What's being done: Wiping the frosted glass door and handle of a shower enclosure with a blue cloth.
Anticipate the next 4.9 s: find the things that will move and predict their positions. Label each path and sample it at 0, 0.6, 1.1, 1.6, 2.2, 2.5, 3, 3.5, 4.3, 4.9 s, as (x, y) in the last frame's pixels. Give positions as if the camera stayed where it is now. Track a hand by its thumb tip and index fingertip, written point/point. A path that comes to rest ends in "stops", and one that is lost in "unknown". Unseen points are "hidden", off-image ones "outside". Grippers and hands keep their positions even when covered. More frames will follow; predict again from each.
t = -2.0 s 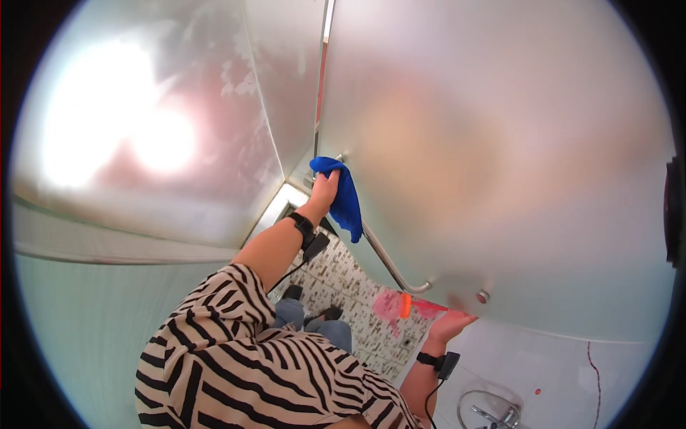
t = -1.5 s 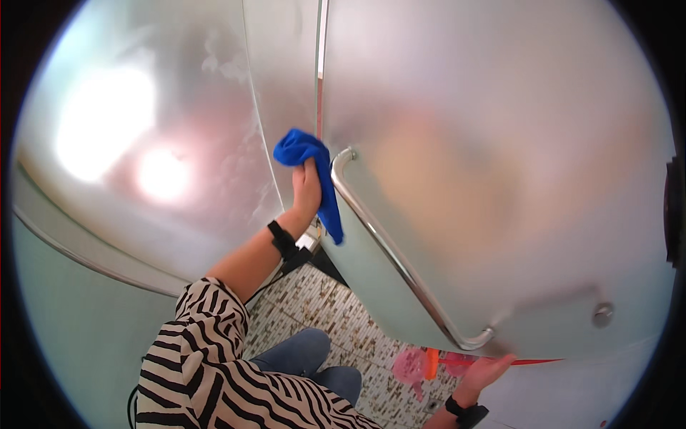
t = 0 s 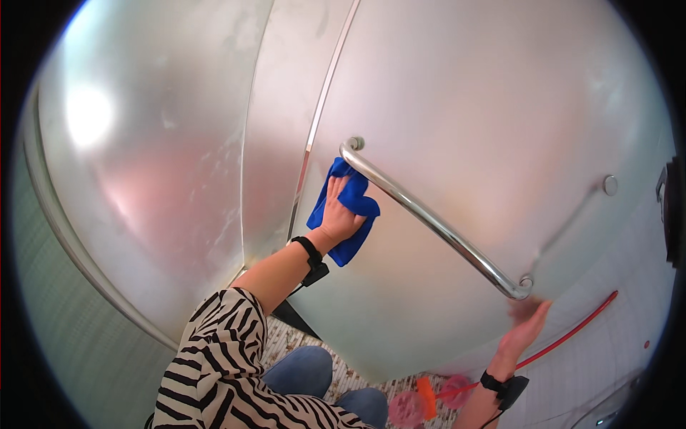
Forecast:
blue cloth: (348, 206) (319, 200) (365, 226) (450, 251) (477, 251) (460, 302) (537, 294) (498, 312) (481, 319) (385, 268)
left hand: (369, 205)/(363, 177) (330, 189)/(324, 180) (390, 226)/(380, 198) (462, 292)/(476, 260) (490, 294)/(509, 264) (455, 323)/(476, 303) (537, 313)/(557, 287) (495, 325)/(509, 307) (482, 331)/(497, 314) (397, 275)/(400, 253)
right hand: (549, 304)/(536, 297) (548, 306)/(535, 298) (548, 304)/(534, 298) (547, 302)/(529, 295) (544, 301)/(526, 292) (549, 310)/(529, 288) (544, 309)/(533, 283) (544, 310)/(525, 285) (541, 304)/(518, 289) (540, 303)/(516, 289)

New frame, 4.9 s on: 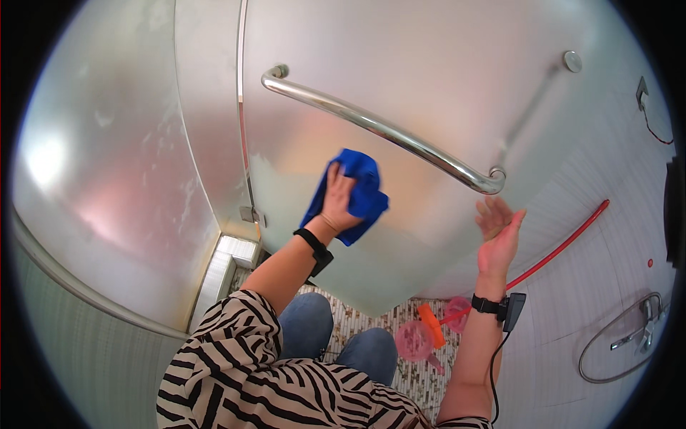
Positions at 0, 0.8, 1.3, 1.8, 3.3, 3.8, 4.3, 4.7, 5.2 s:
blue cloth: (352, 195) (361, 211) (265, 167) (281, 203) (327, 209) (280, 216) (369, 240) (336, 228) (390, 242)
left hand: (365, 200)/(363, 177) (377, 221)/(377, 199) (269, 152)/(256, 147) (272, 177)/(269, 182) (332, 198)/(322, 193) (278, 202)/(278, 207) (393, 246)/(387, 230) (356, 230)/(350, 219) (412, 255)/(408, 234)
right hand: (524, 211)/(495, 198) (528, 215)/(504, 204) (527, 214)/(504, 202) (531, 216)/(507, 203) (531, 216)/(509, 205) (527, 213)/(505, 201) (530, 216)/(508, 204) (529, 215)/(506, 203) (527, 214)/(499, 203)

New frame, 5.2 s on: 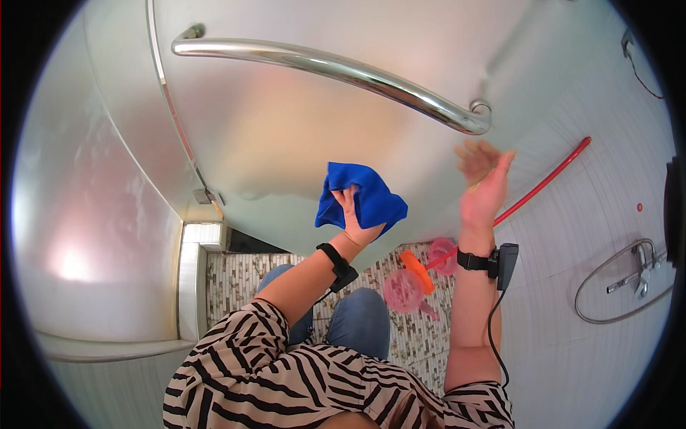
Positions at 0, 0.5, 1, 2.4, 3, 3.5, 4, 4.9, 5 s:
blue cloth: (359, 197) (421, 198) (370, 230) (324, 215) (305, 215) (272, 208) (389, 244) (386, 225) (386, 222)
left hand: (386, 207)/(377, 185) (430, 214)/(447, 199) (384, 243)/(400, 236) (319, 207)/(321, 208) (288, 201)/(298, 203) (274, 203)/(276, 204) (375, 232)/(386, 230) (376, 212)/(389, 209) (374, 207)/(388, 205)

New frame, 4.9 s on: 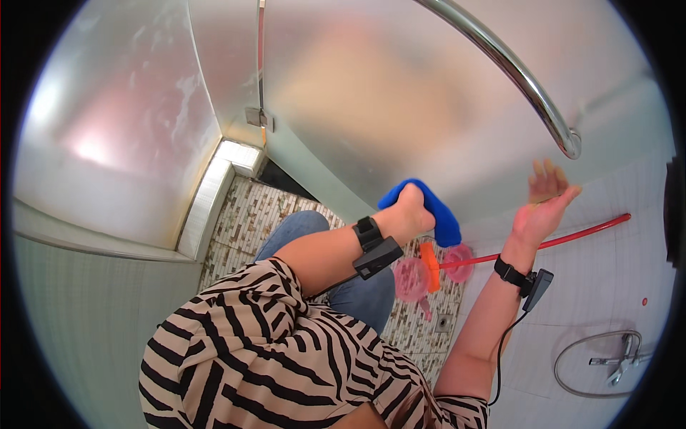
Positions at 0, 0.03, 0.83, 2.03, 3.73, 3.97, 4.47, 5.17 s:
blue cloth: (427, 206) (429, 202) (420, 224) (273, 114) (308, 165) (319, 172) (383, 231) (277, 140)
left hand: (423, 189)/(435, 191) (423, 184)/(436, 187) (419, 213)/(428, 217) (278, 106)/(269, 105) (308, 154)/(315, 158) (326, 168)/(321, 172) (364, 208)/(371, 211) (276, 138)/(274, 141)
right hand: (578, 190)/(556, 166) (578, 189)/(555, 165) (576, 189)/(555, 165) (579, 193)/(562, 171) (581, 192)/(563, 170) (582, 193)/(563, 171) stops

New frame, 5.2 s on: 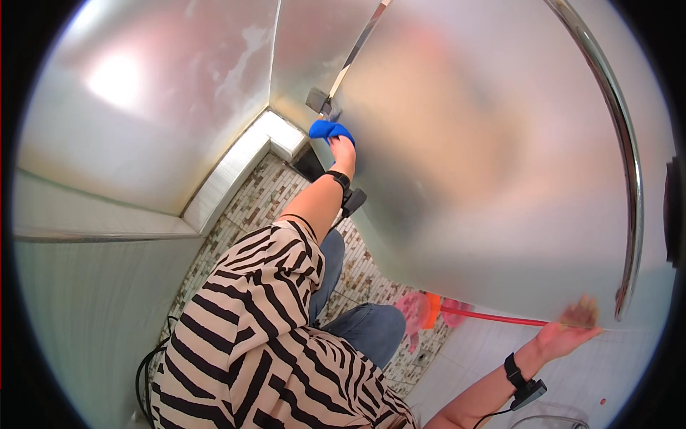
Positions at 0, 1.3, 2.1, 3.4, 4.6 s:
blue cloth: (331, 132) (320, 155) (364, 227) (409, 280) (420, 236)
left hand: (332, 130)/(327, 130) (322, 150)/(329, 153) (370, 227)/(360, 220) (416, 269)/(420, 275) (410, 155)/(454, 184)
right hand: (598, 329)/(595, 304) (597, 344)/(599, 319) (597, 353)/(597, 334) (594, 333)/(595, 309) (550, 298)/(553, 293)

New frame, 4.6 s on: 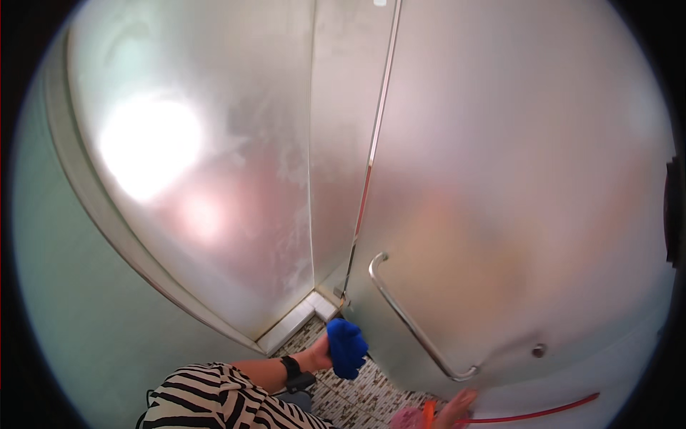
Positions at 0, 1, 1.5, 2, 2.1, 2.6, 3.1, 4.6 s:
blue cloth: (346, 347) (263, 32) (284, 64) (265, 26) (265, 58) (282, 94) (298, 177) (295, 201)
left hand: (343, 325)/(359, 333) (290, 28)/(293, 25) (331, 77)/(322, 43) (299, 20)/outside (299, 57)/(277, 31) (327, 99)/(307, 75) (332, 187)/(323, 162) (297, 194)/(283, 190)
right hand: (476, 388)/(486, 385) (413, 345)/(424, 330) (402, 330)/(409, 329) (406, 326)/(413, 329) (410, 324)/(417, 327) (414, 322)/(420, 324) (419, 320)/(427, 321) (432, 312)/(441, 314)

